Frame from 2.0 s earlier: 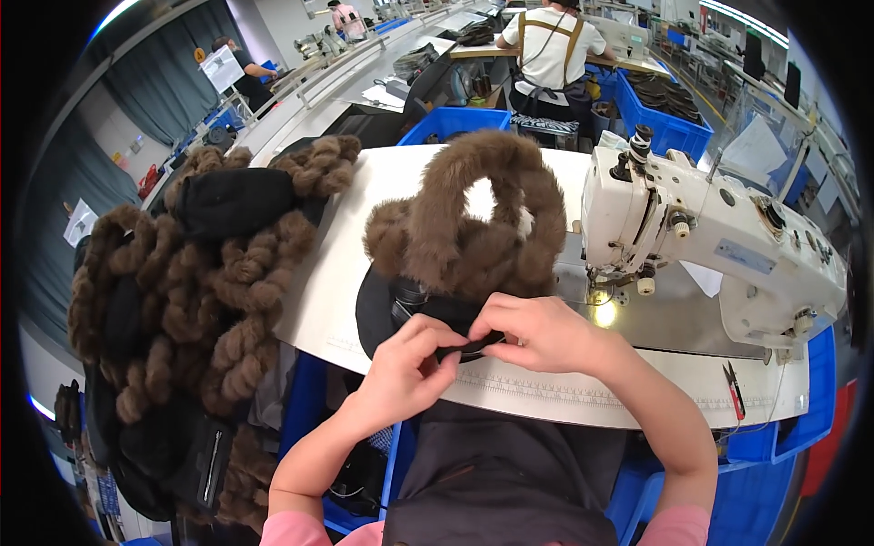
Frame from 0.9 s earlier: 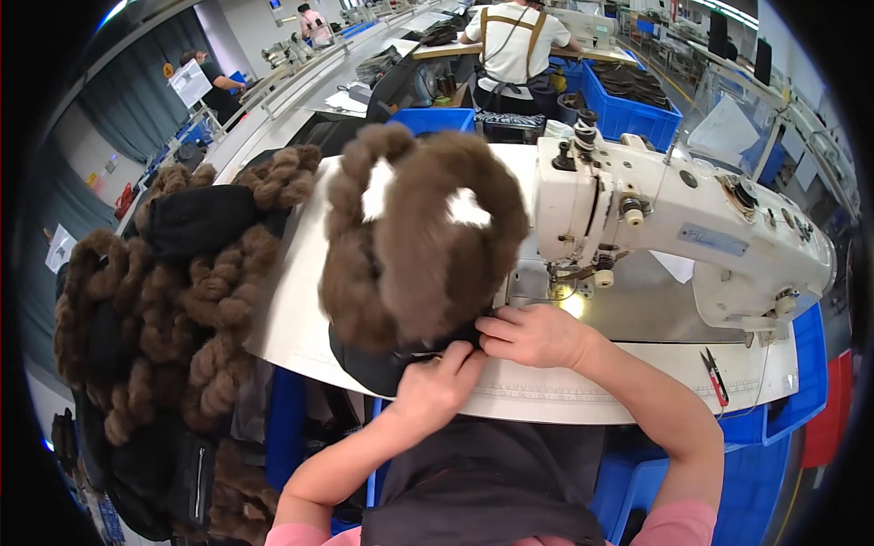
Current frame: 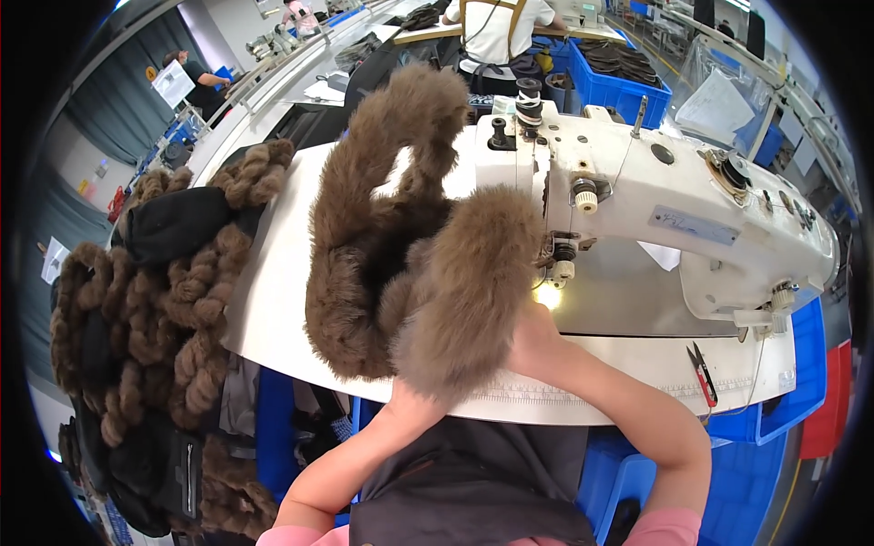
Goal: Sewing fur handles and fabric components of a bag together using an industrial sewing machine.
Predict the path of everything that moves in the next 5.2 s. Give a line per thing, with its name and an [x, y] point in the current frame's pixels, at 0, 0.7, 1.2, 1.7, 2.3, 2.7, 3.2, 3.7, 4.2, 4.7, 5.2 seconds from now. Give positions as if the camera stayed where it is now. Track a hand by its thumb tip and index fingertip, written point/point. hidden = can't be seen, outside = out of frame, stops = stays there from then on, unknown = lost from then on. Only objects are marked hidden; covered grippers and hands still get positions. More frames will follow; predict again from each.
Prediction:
brown fur bag with black lining: [410, 259] [389, 258] [378, 302] [375, 279] [400, 256] [411, 248] [408, 250] [406, 251] [417, 252] [420, 250] [399, 239]
left hand: [470, 365]/[471, 331] [428, 350]/[421, 344] [450, 409]/[437, 405] [459, 362]/[455, 350] [456, 360]/[459, 341] [482, 339]/[482, 321] [468, 351]/[482, 326] [477, 351]/[484, 330] [472, 348]/[482, 326] [518, 336]/[521, 309] [511, 333]/[517, 312]
right hand: [474, 331]/[484, 328] [430, 328]/[423, 309] [403, 301]/[411, 272] [415, 264]/[412, 223] [470, 329]/[486, 324] [488, 314]/[491, 316] [554, 274]/[556, 290] [490, 320]/[500, 318] [507, 319]/[511, 329] [523, 298]/[535, 315] [541, 298]/[546, 323]

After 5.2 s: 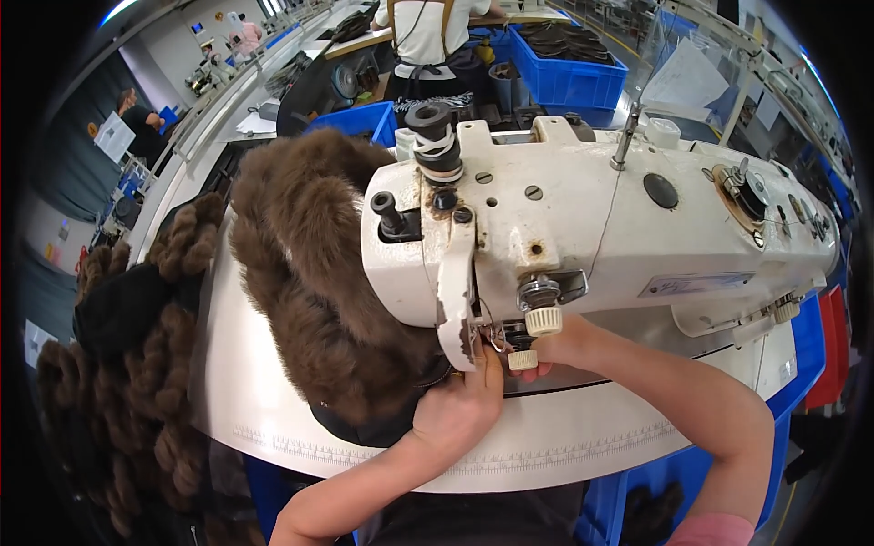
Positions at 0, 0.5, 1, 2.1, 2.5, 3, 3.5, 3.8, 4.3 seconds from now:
brown fur bag with black lining: [335, 303] [339, 287] [336, 290] [317, 314] [339, 310] [344, 301] [328, 308] [317, 307] [302, 301]
left hand: [477, 385]/[479, 361] [476, 368]/[479, 350] [485, 451]/[491, 432] [413, 374]/[442, 354] [434, 348]/[441, 335] [449, 365]/[443, 347] [436, 359]/[441, 345] [442, 365]/[452, 350] [448, 359]/[443, 349]
right hand: [504, 342]/[514, 369] [506, 341]/[512, 361] [501, 367]/[491, 359] [483, 369]/[472, 353] [489, 375]/[474, 359] [501, 384]/[482, 359] [495, 385]/[487, 370] [519, 342]/[521, 332] [504, 372]/[496, 358]

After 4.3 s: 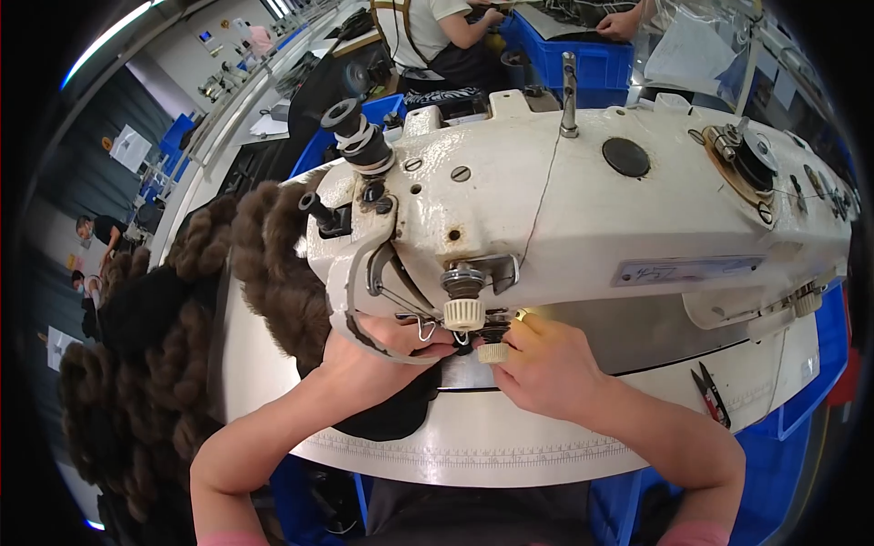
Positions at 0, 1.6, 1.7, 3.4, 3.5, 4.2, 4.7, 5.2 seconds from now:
brown fur bag with black lining: [300, 293] [307, 338] [307, 339] [346, 304] [343, 305] [346, 308] [336, 305] [338, 306]
left hand: [444, 348]/[439, 339] [449, 341]/[429, 345] [452, 341]/[433, 344] [460, 375]/[459, 354] [457, 376]/[457, 356] [464, 380]/[463, 357] [462, 381]/[464, 349] [467, 373]/[462, 345]
right hand: [504, 362]/[495, 348] [490, 359]/[475, 341] [490, 360]/[476, 342] [521, 380]/[503, 350] [512, 370]/[490, 343] [521, 366]/[514, 345] [522, 354]/[511, 343] [526, 360]/[511, 343]

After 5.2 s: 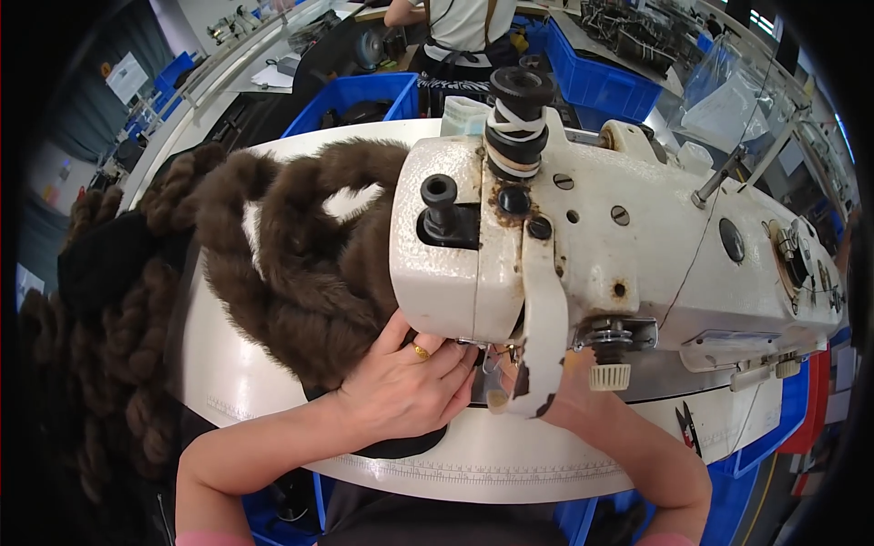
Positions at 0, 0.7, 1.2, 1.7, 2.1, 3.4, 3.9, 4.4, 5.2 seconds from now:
brown fur bag with black lining: [328, 289] [325, 291] [345, 293] [332, 284] [344, 286] [348, 290] [352, 283] [346, 287] [333, 282]
left hand: [467, 385]/[465, 355] [466, 379]/[464, 353] [485, 369]/[481, 344] [469, 358]/[469, 331] [474, 351]/[474, 325] [476, 349]/[478, 329] [478, 335]/[479, 318] [472, 352]/[479, 338] [447, 367]/[450, 336]
right hand: [515, 374]/[503, 355] [516, 377]/[519, 381] [541, 374]/[532, 344] [505, 462]/[484, 453] outside unknown

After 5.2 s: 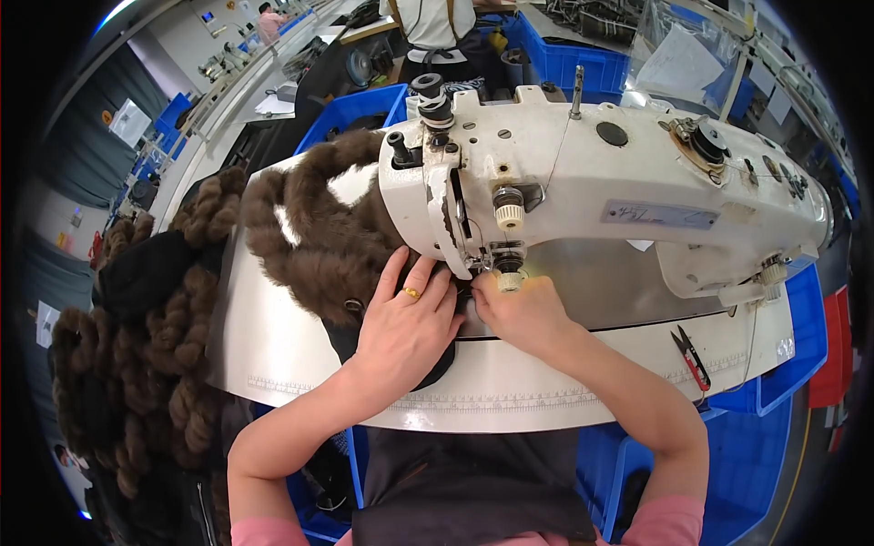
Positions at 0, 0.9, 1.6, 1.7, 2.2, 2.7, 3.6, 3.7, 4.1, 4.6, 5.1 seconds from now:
brown fur bag with black lining: [352, 259] [357, 249] [360, 248] [361, 249] [368, 240] [385, 234] [388, 236] [381, 237] [376, 240] [365, 241] [359, 242]
left hand: [453, 316]/[452, 289] [450, 303]/[443, 298] [452, 308]/[446, 297] [449, 315]/[443, 298] [445, 323]/[446, 305] [452, 327]/[453, 307] [458, 338]/[456, 327] [454, 341]/[454, 331] [457, 340]/[458, 326] [445, 344]/[443, 334] [481, 368]/[494, 349]
right hand: [481, 297]/[487, 292] [482, 312]/[481, 304] [488, 311]/[481, 295] [487, 308]/[478, 288] [480, 294]/[477, 289] [481, 295]/[479, 289] [482, 302]/[481, 294] [475, 304]/[475, 295] [473, 295]/[471, 289] [471, 296]/[467, 285] [458, 297]/[457, 291]

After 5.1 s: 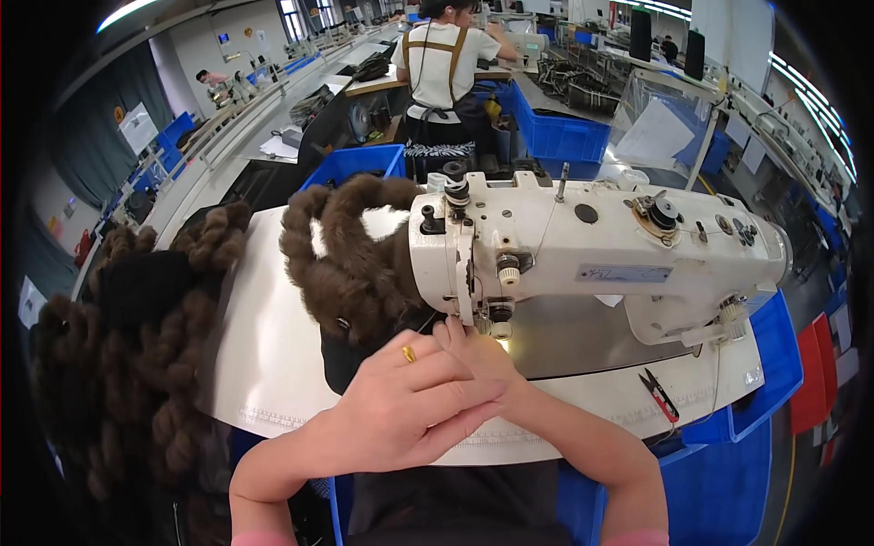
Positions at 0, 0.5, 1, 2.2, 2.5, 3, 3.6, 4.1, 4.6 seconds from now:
brown fur bag with black lining: [363, 289] [363, 278] [361, 279] [368, 289] [372, 293] [413, 281] [420, 281] [380, 309] [365, 310]
left hand: [482, 401]/[496, 382] [436, 349]/[442, 337] [434, 352]/[443, 340] outside outside [492, 465]/[496, 446] [518, 348]/[511, 327] [428, 387]/[434, 370] [444, 355]/[443, 347]
right hand: [451, 348]/[450, 343] [462, 343]/[459, 326] [465, 342]/[462, 331] [459, 343]/[454, 332] [464, 346]/[461, 334] [486, 326]/[479, 313] [512, 341]/[509, 322] [495, 341]/[485, 330] [492, 349]/[486, 340]

